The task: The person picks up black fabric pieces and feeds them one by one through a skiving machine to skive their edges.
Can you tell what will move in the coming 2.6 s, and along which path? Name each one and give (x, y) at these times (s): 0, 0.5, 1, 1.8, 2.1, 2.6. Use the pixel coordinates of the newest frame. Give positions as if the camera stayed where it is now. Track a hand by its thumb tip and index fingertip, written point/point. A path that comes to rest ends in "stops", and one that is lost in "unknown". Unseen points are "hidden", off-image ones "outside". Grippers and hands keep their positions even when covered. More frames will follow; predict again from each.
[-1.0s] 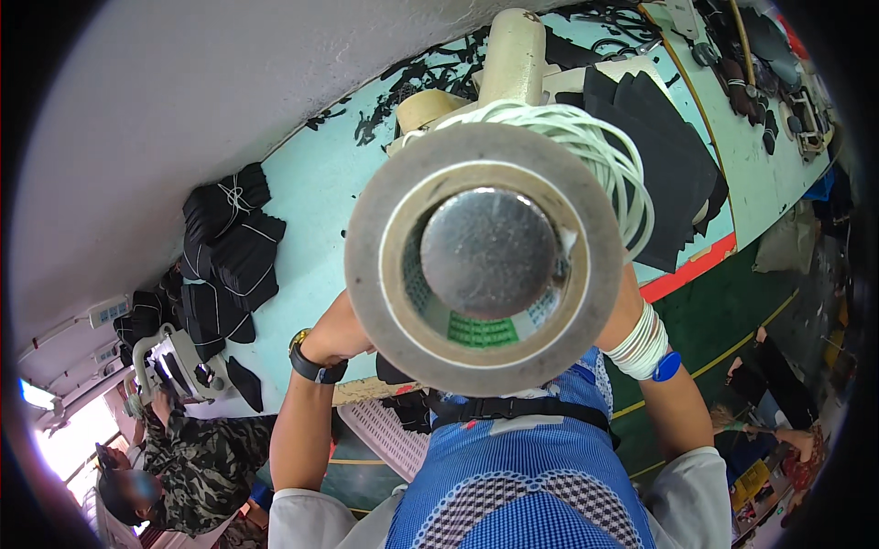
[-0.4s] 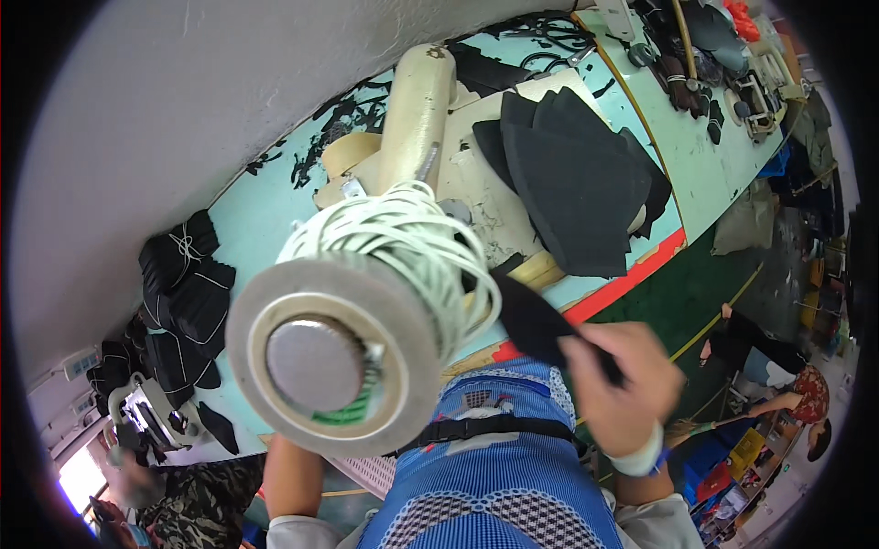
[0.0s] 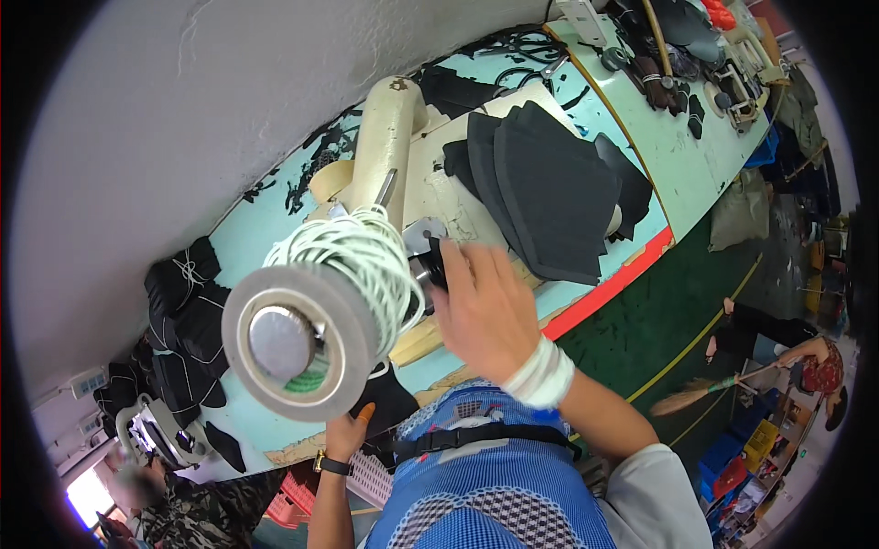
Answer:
black fabric piece: (382, 398) (352, 415) (393, 422) (419, 426) (425, 414) (422, 404)
narrow black fabric strip: hidden hidden hidden (518, 352) (476, 356) hidden
left hand: (375, 410)/(351, 398) (325, 436)/(315, 423) (361, 375)/(360, 340) (345, 356)/(346, 337) (359, 346)/(354, 342) (390, 385)/(378, 386)
right hand: (450, 290)/(449, 257) (467, 406)/(465, 372) (473, 382)/(478, 373) (553, 354)/(547, 338) (495, 348)/(483, 338) (558, 247)/(580, 216)

